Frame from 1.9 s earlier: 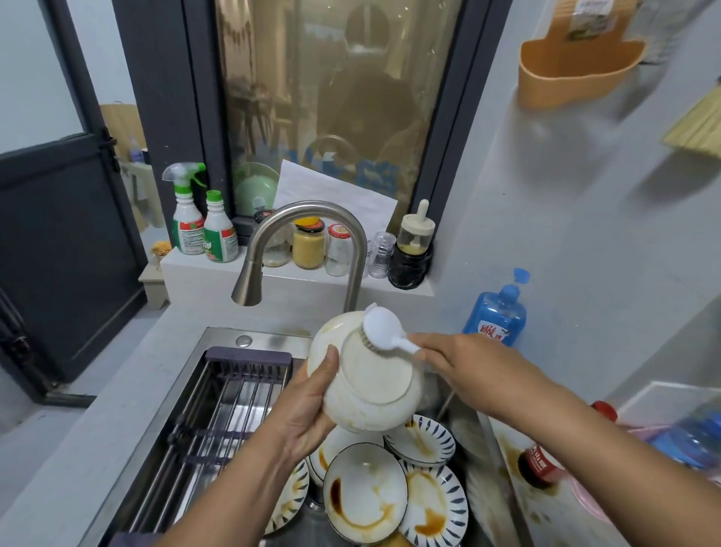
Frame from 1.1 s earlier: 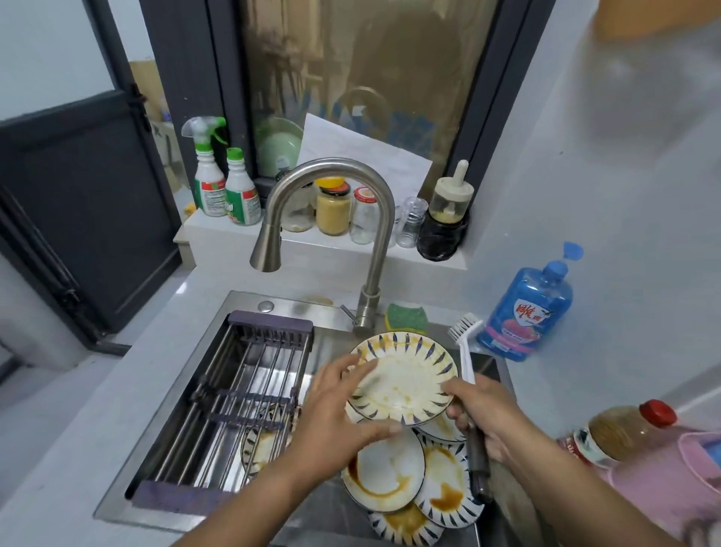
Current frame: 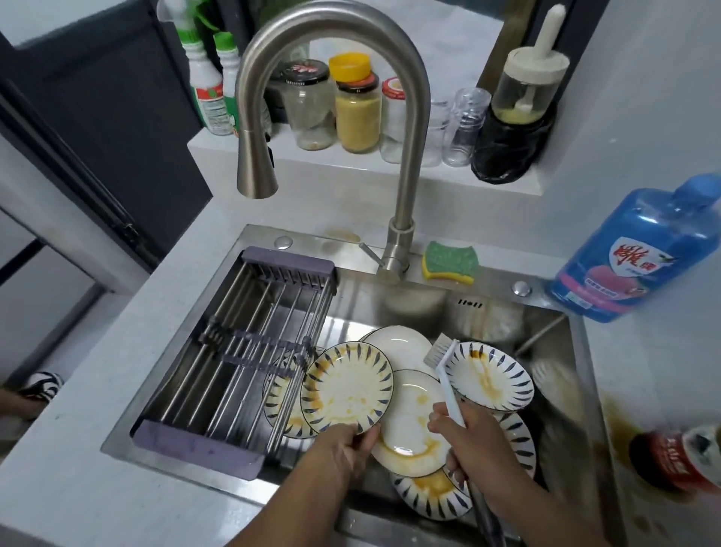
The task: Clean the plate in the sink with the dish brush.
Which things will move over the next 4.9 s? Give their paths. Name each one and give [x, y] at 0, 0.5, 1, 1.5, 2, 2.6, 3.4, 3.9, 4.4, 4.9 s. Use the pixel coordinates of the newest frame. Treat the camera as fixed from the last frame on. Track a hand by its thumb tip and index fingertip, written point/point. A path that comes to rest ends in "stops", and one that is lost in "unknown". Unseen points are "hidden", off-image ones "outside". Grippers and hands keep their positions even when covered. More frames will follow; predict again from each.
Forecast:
white dish brush with dark handle: [453, 406] [448, 415] [456, 386] [475, 380] [499, 394] [474, 353] [483, 391] [545, 342] [556, 367] [537, 397]
blue-striped small plate: [347, 388] [310, 392] [306, 393] [294, 392] stops
white dark-rimmed plate: [410, 423] [410, 423] [410, 423] [409, 420] [421, 409] [457, 364] [468, 350] [471, 359] [431, 319] [423, 328]
left hand: [360, 429]/[364, 424] [334, 417]/[341, 414] [333, 418]/[342, 414] [387, 440]/[390, 445] [377, 438]/[391, 412] [412, 403]/[438, 359] [414, 403]/[444, 334] [408, 418]/[439, 336] [388, 328]/[390, 301] [394, 369]/[387, 305]
right hand: [433, 416]/[432, 411] [427, 423]/[425, 411] [439, 380]/[426, 378] [457, 378]/[446, 382] [501, 382]/[489, 410] [495, 358]/[465, 336] [507, 407]/[466, 353] [577, 356]/[545, 325] [609, 400]/[562, 380] [578, 432]/[528, 395]

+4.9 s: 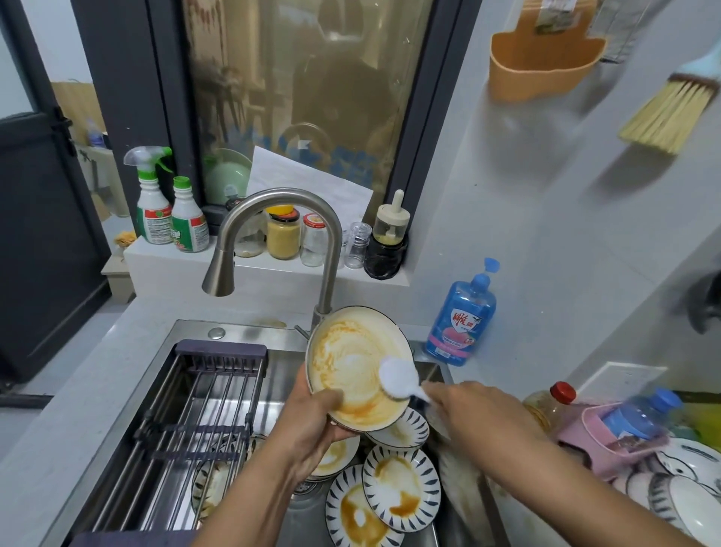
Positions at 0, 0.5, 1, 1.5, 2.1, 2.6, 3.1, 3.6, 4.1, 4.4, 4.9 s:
white dish brush with dark handle: [425, 395] [408, 350] [402, 411] [373, 370] [389, 421] [399, 355] [433, 354] [428, 358] [407, 345] [389, 367] [392, 356]
white dark-rimmed plate: [359, 369] [376, 389] [362, 366] [378, 374] [358, 364] [379, 406] [369, 378] [387, 379] [360, 387] [361, 391] [353, 391]
left hand: [346, 398]/[335, 358] [350, 432]/[359, 383] [336, 362]/[340, 360] [366, 394]/[357, 365] [337, 362]/[320, 334] [348, 382]/[350, 359] [331, 362]/[339, 364] [372, 412]/[394, 373] [362, 400]/[354, 355] [358, 402]/[361, 363] [355, 405]/[355, 364]
right hand: [445, 407]/[420, 395] [431, 379]/[402, 336] [411, 408]/[394, 404] [375, 372]/[361, 359] [392, 417]/[381, 412] [438, 381]/[408, 350] [413, 366]/[420, 371] [410, 342]/[408, 365] [412, 346]/[395, 331] [395, 368]/[376, 352] [399, 357]/[382, 339]

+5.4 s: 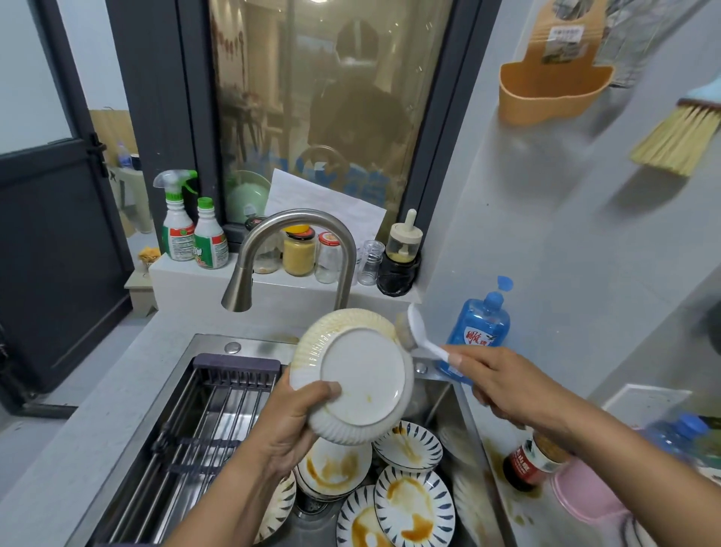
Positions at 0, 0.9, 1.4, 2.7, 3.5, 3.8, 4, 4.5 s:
white dish brush with dark handle: [443, 354] [423, 339] [423, 348] [428, 367] [452, 354] [437, 342] [392, 382] [399, 353]
white dark-rimmed plate: [353, 376] [369, 395] [354, 394] [342, 362] [356, 373] [366, 392] [362, 384] [368, 383]
left hand: [345, 397]/[336, 355] [368, 403]/[369, 374] [356, 401]/[355, 386] [329, 360]/[330, 350] [340, 381]/[345, 362] [355, 384]/[357, 364] [339, 357]/[355, 358] [337, 353]/[351, 354]
right hand: [450, 352]/[434, 346] [404, 362]/[386, 314] [429, 346]/[423, 346] [436, 373]/[413, 355] [461, 356]/[440, 344] [444, 344]/[422, 331] [397, 384]/[381, 360] [403, 355]/[389, 345]

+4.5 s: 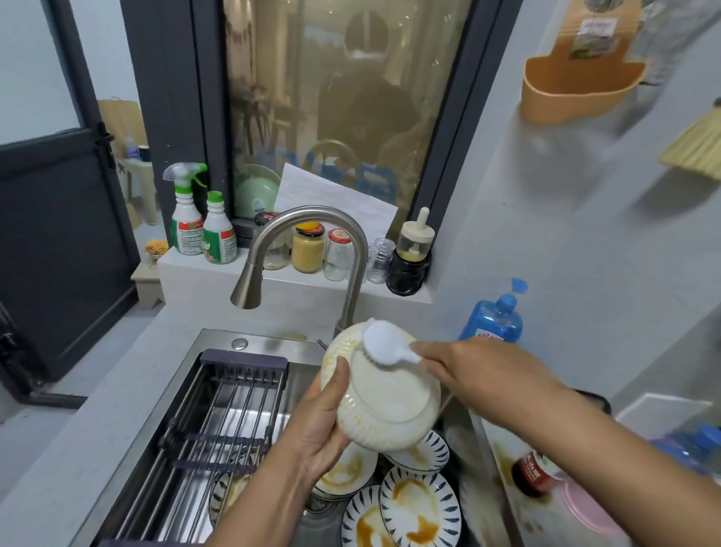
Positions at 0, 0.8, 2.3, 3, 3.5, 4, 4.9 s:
white dish brush with dark handle: [415, 358] [449, 341] [423, 445] [385, 470] [381, 470] [392, 472] [437, 430]
white dark-rimmed plate: [381, 387] [375, 393] [351, 455] [302, 482] [271, 485] [262, 489] [257, 479]
left hand: [351, 355]/[363, 355] [367, 398]/[362, 372] [348, 508]/[342, 498] [325, 511]/[324, 509] [299, 504]/[296, 502] [298, 506]/[295, 508] [384, 480]/[384, 487]
right hand: [419, 360]/[403, 349] [456, 336]/[447, 346] [402, 446]/[402, 447] [375, 481]/[387, 490] [372, 477]/[380, 488] [383, 477]/[390, 488] [429, 430]/[426, 439]

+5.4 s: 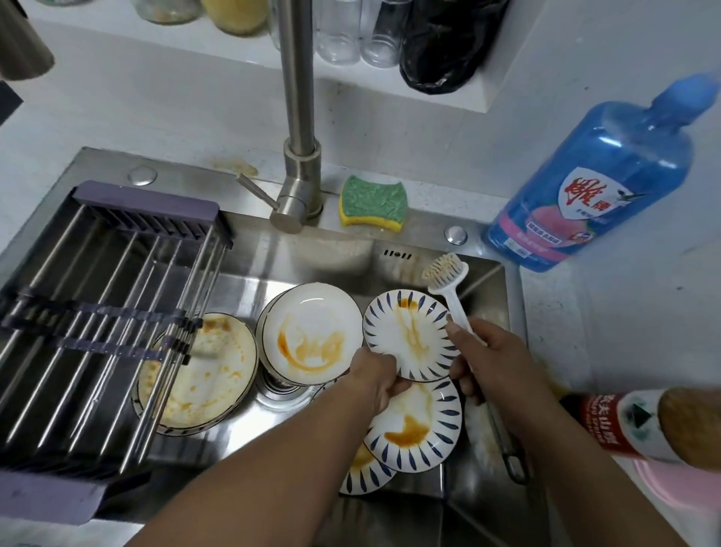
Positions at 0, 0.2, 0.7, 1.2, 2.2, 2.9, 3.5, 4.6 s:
white dish brush with dark handle: [464, 327] [465, 331] [384, 338] [332, 330] [468, 358] [323, 520] [316, 410] [312, 340]
blue-striped plate with sauce streak: [411, 335] [415, 335] [367, 352] [316, 359] [308, 341] [270, 355] [316, 420] [275, 395]
left hand: [394, 364]/[398, 347] [385, 369]/[393, 345] [316, 404]/[342, 350] [241, 433]/[278, 348] [238, 387]/[249, 318] [172, 477]/[275, 375] [250, 537]/[296, 424] [237, 530]/[271, 423]
right hand: [451, 322]/[442, 327] [471, 328]/[457, 352] [398, 344]/[379, 313] [348, 341]/[320, 291] [501, 418]/[458, 308] outside/[302, 422] [354, 439]/[296, 344] [384, 415]/[297, 276]

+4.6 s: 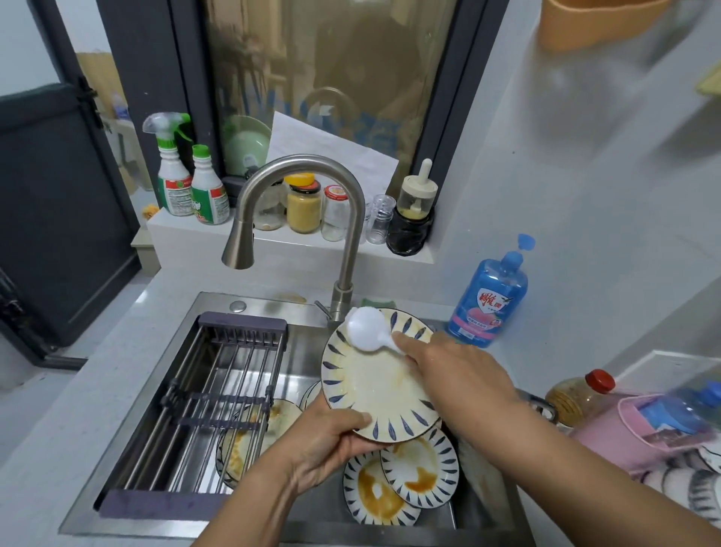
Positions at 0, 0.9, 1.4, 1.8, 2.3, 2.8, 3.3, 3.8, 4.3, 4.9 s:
white dish brush with dark handle: [398, 346] [455, 353] [448, 342] [422, 328] [415, 348] [419, 338] [458, 320] [436, 325] [397, 320] [445, 320]
blue-striped plate with sauce streak: [381, 376] [365, 363] [387, 363] [363, 364] [373, 387] [363, 363] [362, 352] [386, 374] [365, 360] [355, 338]
left hand: [374, 429]/[376, 394] [334, 368]/[352, 378] [405, 432]/[404, 365] [371, 376]/[360, 342] [381, 390]/[376, 352] [367, 373]/[359, 331] [352, 368]/[348, 329] [377, 382]/[379, 342] [359, 365]/[355, 332] [345, 346]/[328, 316]
right hand: [423, 366]/[390, 328] [430, 347]/[432, 360] [427, 358]/[421, 366] [432, 324]/[410, 306] [424, 353]/[397, 324] [427, 345]/[400, 327] [455, 325]/[438, 307] [410, 366]/[391, 306] [414, 325]/[386, 301] [456, 328]/[429, 309]

